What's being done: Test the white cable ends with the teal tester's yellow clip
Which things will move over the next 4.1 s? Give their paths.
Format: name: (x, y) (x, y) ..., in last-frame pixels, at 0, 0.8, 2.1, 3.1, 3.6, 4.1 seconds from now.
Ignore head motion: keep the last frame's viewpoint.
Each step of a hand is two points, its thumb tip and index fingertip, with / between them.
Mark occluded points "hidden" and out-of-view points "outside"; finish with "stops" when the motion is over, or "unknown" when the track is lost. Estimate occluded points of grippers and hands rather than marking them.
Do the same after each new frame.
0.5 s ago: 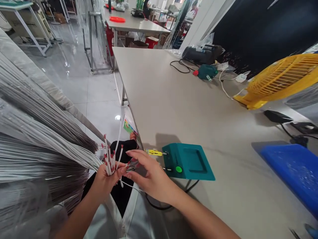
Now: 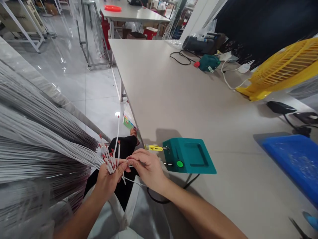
bundle of white cables with red tips: (109, 162) (111, 161) (109, 162) (124, 149) (132, 146) (133, 148)
left hand: (126, 161)/(128, 170) (127, 162)/(128, 169) (126, 163)/(129, 170) (137, 149)/(134, 139) (147, 148)/(142, 139) (146, 150)/(142, 141)
right hand: (130, 160)/(127, 162) (129, 159)/(128, 160) (131, 163)/(126, 165) (158, 150)/(158, 148) (158, 150)/(163, 153) (158, 151)/(161, 151)

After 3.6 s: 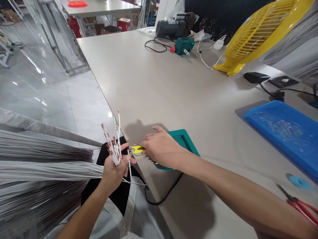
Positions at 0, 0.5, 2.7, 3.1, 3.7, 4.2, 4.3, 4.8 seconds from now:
bundle of white cables with red tips: (115, 155) (118, 155) hidden (82, 168) (103, 169) (78, 170) (87, 169) (95, 168)
right hand: (144, 151)/(149, 153) (144, 153)/(147, 151) (113, 173)/(109, 163) (112, 182)/(111, 179) (114, 167)/(110, 166) (114, 164)/(112, 168) (113, 167)/(111, 172) (119, 161)/(113, 159)

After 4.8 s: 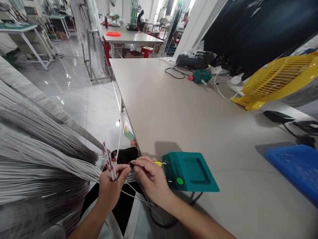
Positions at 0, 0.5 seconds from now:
left hand: (130, 167)/(129, 167) (132, 171)/(133, 178)
right hand: (136, 168)/(131, 164) (134, 169)/(131, 173)

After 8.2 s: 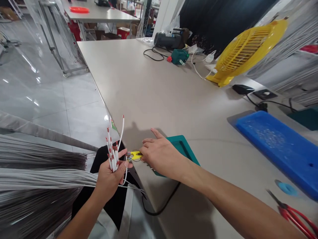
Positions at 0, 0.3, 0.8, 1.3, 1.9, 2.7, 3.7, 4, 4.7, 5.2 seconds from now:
bundle of white cables with red tips: (113, 159) (114, 159) (108, 162) (91, 177) (89, 176) (93, 168) (92, 178) (99, 178) (95, 176) (91, 178)
left hand: (128, 160)/(124, 150) (129, 161)/(125, 151) (125, 163)/(120, 152) (111, 175)/(111, 176) (110, 172)/(112, 171) (109, 167)/(107, 161) (114, 176)/(114, 177) (116, 183)/(113, 193) (114, 179)/(114, 181) (112, 179)/(113, 182)
right hand: (143, 155)/(145, 156) (141, 160)/(143, 154) (139, 162)/(135, 143) (115, 182)/(111, 177) (124, 168)/(123, 169) (107, 186)/(105, 197) (114, 176)/(112, 170) (117, 181)/(114, 184) (118, 177)/(114, 169) (112, 179)/(111, 180)

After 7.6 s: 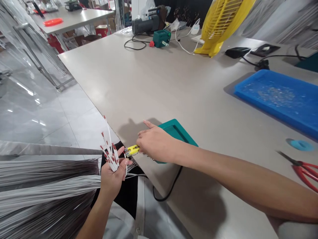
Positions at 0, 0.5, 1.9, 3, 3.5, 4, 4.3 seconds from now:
right hand: (143, 148)/(146, 150) (139, 156)/(139, 143) (145, 145)/(147, 147) (137, 153)/(145, 151) (141, 147)/(142, 149) (140, 156)/(141, 145) (139, 155)/(139, 143)

